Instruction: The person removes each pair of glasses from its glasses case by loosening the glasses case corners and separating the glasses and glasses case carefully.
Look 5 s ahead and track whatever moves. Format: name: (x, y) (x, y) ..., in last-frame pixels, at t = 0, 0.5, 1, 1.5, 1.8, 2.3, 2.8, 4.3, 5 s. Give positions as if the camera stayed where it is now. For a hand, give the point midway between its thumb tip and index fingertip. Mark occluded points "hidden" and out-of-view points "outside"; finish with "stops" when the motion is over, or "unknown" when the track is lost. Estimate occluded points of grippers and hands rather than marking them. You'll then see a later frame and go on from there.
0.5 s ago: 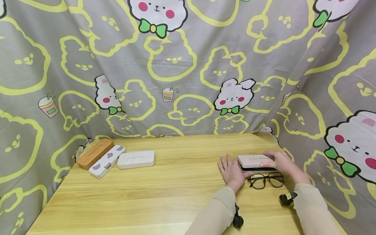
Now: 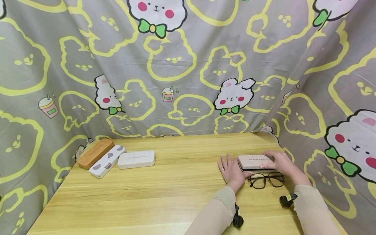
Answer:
right hand: (263, 161) (263, 163) (264, 163) (264, 163) (263, 163) (262, 159) (262, 159) (218, 158) (185, 160)

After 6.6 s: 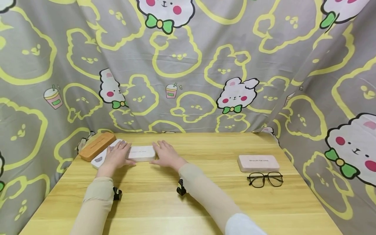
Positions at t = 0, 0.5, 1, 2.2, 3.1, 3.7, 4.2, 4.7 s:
plain white glasses case: (139, 153) (137, 154) (137, 154) (142, 152) (154, 150) (166, 150) (175, 150) (186, 151)
left hand: (132, 154) (130, 154) (130, 155) (133, 153) (144, 150) (158, 150) (168, 150) (179, 151)
right hand: (150, 153) (146, 154) (146, 154) (151, 151) (163, 149) (177, 149) (187, 150) (197, 151)

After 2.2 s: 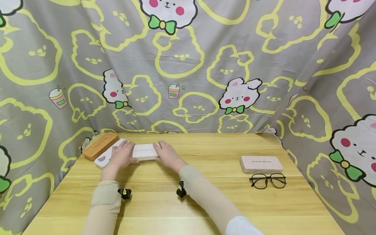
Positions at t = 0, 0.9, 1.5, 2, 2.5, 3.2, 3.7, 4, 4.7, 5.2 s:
plain white glasses case: (144, 152) (156, 150) (168, 150) (177, 150) (188, 151) (201, 155) (210, 157) (215, 158) (222, 161) (224, 163)
left hand: (135, 153) (147, 150) (161, 150) (170, 150) (181, 151) (193, 155) (202, 157) (206, 158) (212, 161) (215, 162)
right hand: (153, 151) (165, 149) (179, 149) (189, 150) (199, 151) (212, 156) (221, 158) (225, 159) (231, 161) (234, 163)

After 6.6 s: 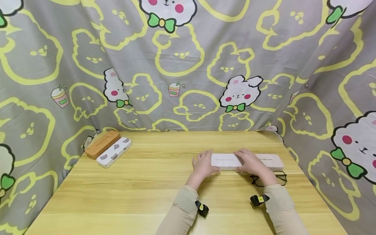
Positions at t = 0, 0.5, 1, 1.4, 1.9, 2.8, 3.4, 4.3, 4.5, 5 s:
right hand: (236, 162) (231, 158) (226, 161) (225, 162) (225, 162) (225, 162) (226, 161) (226, 159) stops

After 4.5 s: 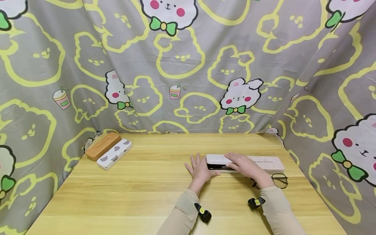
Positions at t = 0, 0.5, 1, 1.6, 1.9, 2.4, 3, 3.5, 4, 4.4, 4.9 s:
right hand: (226, 161) (226, 160) (226, 160) (226, 159) (226, 159) (226, 157) (227, 155) (228, 152) (229, 151) (234, 147) (230, 155)

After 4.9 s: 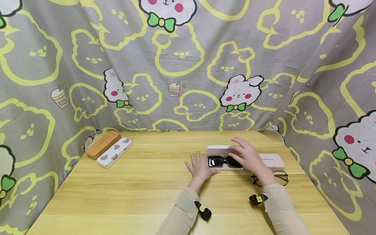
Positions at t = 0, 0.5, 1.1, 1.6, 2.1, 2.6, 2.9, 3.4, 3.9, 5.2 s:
black sunglasses: (225, 161) (225, 161) (225, 161) (224, 161) (225, 161) (226, 161) (226, 161) (226, 160) (228, 157) (235, 158)
right hand: (230, 153) (226, 159) (225, 161) (226, 162) (226, 162) (227, 162) (227, 161) (227, 160) (229, 158) (237, 159)

